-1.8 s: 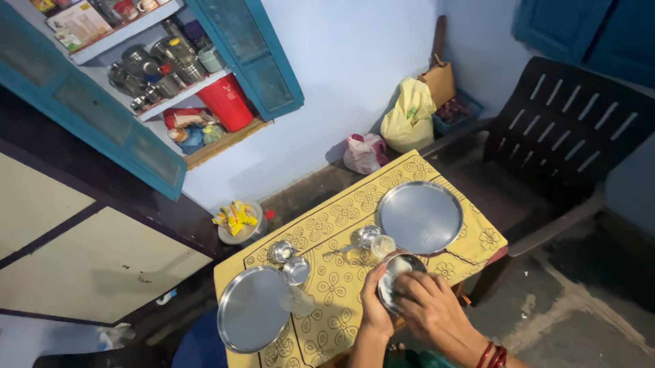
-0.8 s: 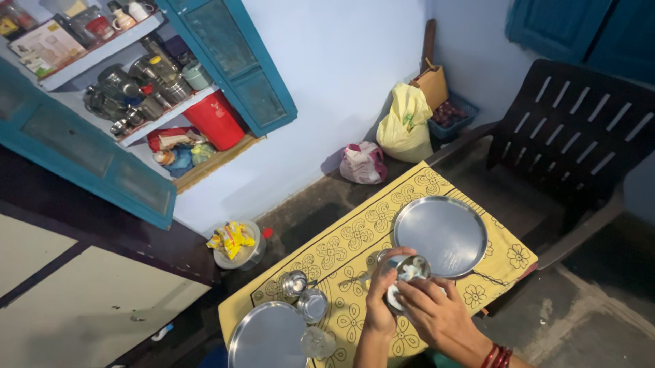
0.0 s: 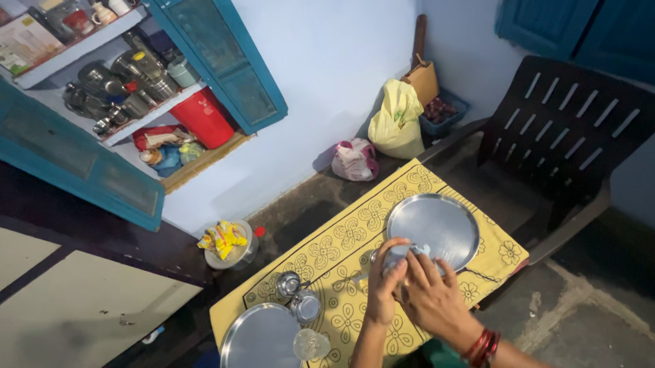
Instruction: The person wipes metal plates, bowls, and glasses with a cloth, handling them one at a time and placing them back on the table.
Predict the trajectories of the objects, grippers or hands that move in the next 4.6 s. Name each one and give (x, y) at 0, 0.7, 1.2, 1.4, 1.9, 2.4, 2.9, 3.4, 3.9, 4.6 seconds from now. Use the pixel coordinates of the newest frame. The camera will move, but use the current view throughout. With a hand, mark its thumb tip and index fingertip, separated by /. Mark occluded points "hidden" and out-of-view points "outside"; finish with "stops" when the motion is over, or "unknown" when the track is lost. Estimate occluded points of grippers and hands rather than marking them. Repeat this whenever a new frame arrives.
small steel bowl: (397, 270) (399, 276) (399, 265) (399, 251) (393, 250) (396, 236) (364, 228) (374, 234) stops
large round steel plate: (433, 232) (433, 232) (433, 232) (433, 232) (433, 232) (433, 232) (433, 232) (433, 232) (433, 232) (445, 221)
light blue cloth: (414, 255) (417, 260) (413, 245) (410, 256) (403, 283) (408, 275) (488, 300) (520, 347) (516, 349) outside
left hand: (397, 262)/(405, 242) (389, 257)/(402, 250) (391, 247)/(408, 239) (409, 252)/(409, 237) (399, 254)/(402, 239) (402, 239)/(402, 220) (345, 217)/(359, 218) (361, 217)/(364, 229) (380, 219)/(371, 215) (414, 193)/(402, 196)
right hand: (405, 295)/(404, 267) (428, 293)/(405, 273) (397, 291)/(402, 256) (410, 295)/(399, 276) (426, 310)/(395, 287) (412, 291)/(397, 273) (487, 292)/(481, 271) (518, 330)/(513, 319) (539, 324)/(519, 315) (566, 367)/(570, 365)

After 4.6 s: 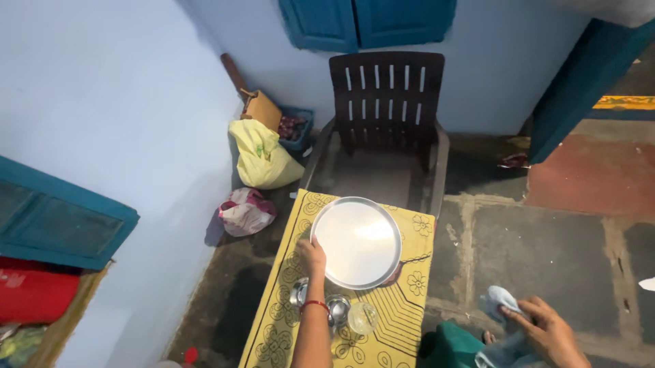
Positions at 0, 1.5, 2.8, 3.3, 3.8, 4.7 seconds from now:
large round steel plate: (355, 243) (515, 260) (492, 253) (481, 267) (465, 263) (487, 253)
light blue cloth: (505, 325) (470, 242) (445, 262) (455, 227) (423, 243) (470, 261)
left hand: (314, 230)/(306, 238) (436, 266)/(427, 256) (407, 277)/(400, 264) (392, 278)/(390, 265) (382, 279)/(380, 270) (401, 280)/(398, 270)
right hand: (507, 313)/(506, 306) (459, 246)/(447, 213) (432, 288)/(416, 257) (434, 234)/(436, 195) (418, 260)/(404, 238) (453, 297)/(455, 255)

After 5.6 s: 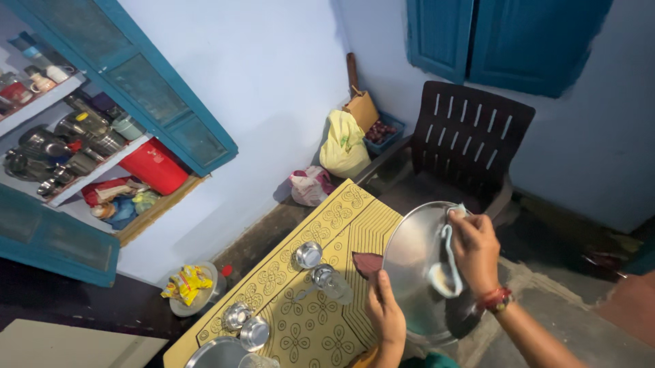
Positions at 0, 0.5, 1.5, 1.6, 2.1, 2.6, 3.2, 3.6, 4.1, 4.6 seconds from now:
large round steel plate: (434, 273) (452, 284) (458, 284) (453, 285) (416, 282) (376, 292) (351, 313) (356, 322) (309, 324) (317, 323)
light blue cloth: (449, 251) (453, 262) (446, 282) (449, 274) (396, 314) (402, 280) (367, 287) (321, 343) (325, 325) (316, 289)
left hand: (381, 275)/(388, 274) (394, 280)/(401, 284) (398, 274)/(405, 274) (397, 276)/(402, 279) (348, 288)/(360, 281) (310, 299)/(323, 289) (279, 326)/(299, 309) (289, 333)/(307, 322) (236, 343)/(259, 324) (254, 337)/(274, 329)
right hand: (448, 241)/(441, 221) (455, 238)/(449, 221) (421, 282)/(408, 264) (441, 251)/(429, 235) (386, 314)/(380, 298) (399, 260)/(398, 248) (361, 265)/(365, 258) (292, 334)/(284, 319) (322, 350)/(309, 319) (307, 309)/(304, 275)

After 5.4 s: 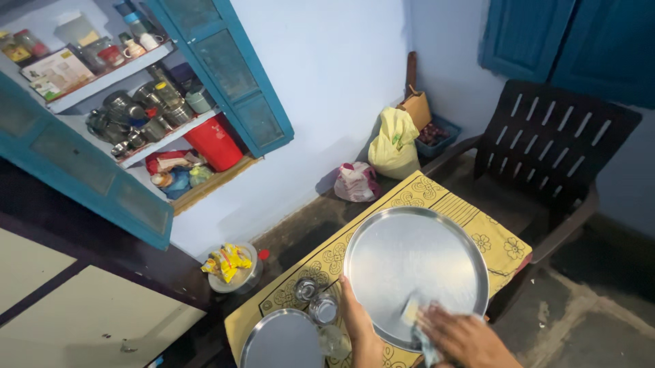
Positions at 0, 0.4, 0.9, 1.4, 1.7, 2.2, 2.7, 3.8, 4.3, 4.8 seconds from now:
large round steel plate: (416, 278) (446, 274) (469, 258) (475, 251) (477, 251) (460, 257) (479, 273) (462, 282) (470, 276) (456, 262)
light blue cloth: (422, 327) (514, 276) (533, 221) (511, 201) (457, 277) (493, 257) (487, 233) (478, 257) (511, 228) (423, 287)
left hand: (340, 277)/(359, 272) (370, 279)/(385, 272) (391, 271)/(411, 254) (406, 274)/(430, 261) (406, 268)/(429, 259) (398, 273)/(422, 262) (482, 308)/(466, 320) (451, 309)/(428, 315) (448, 311)/(435, 333) (391, 266)/(416, 259)
right hand: (440, 348)/(432, 317) (505, 285)/(508, 271) (521, 237)/(537, 211) (501, 221)/(511, 186) (447, 300)/(439, 264) (490, 267)/(489, 235) (489, 211)/(481, 204) (480, 241)/(480, 242) (517, 202)/(497, 215) (419, 309)/(406, 276)

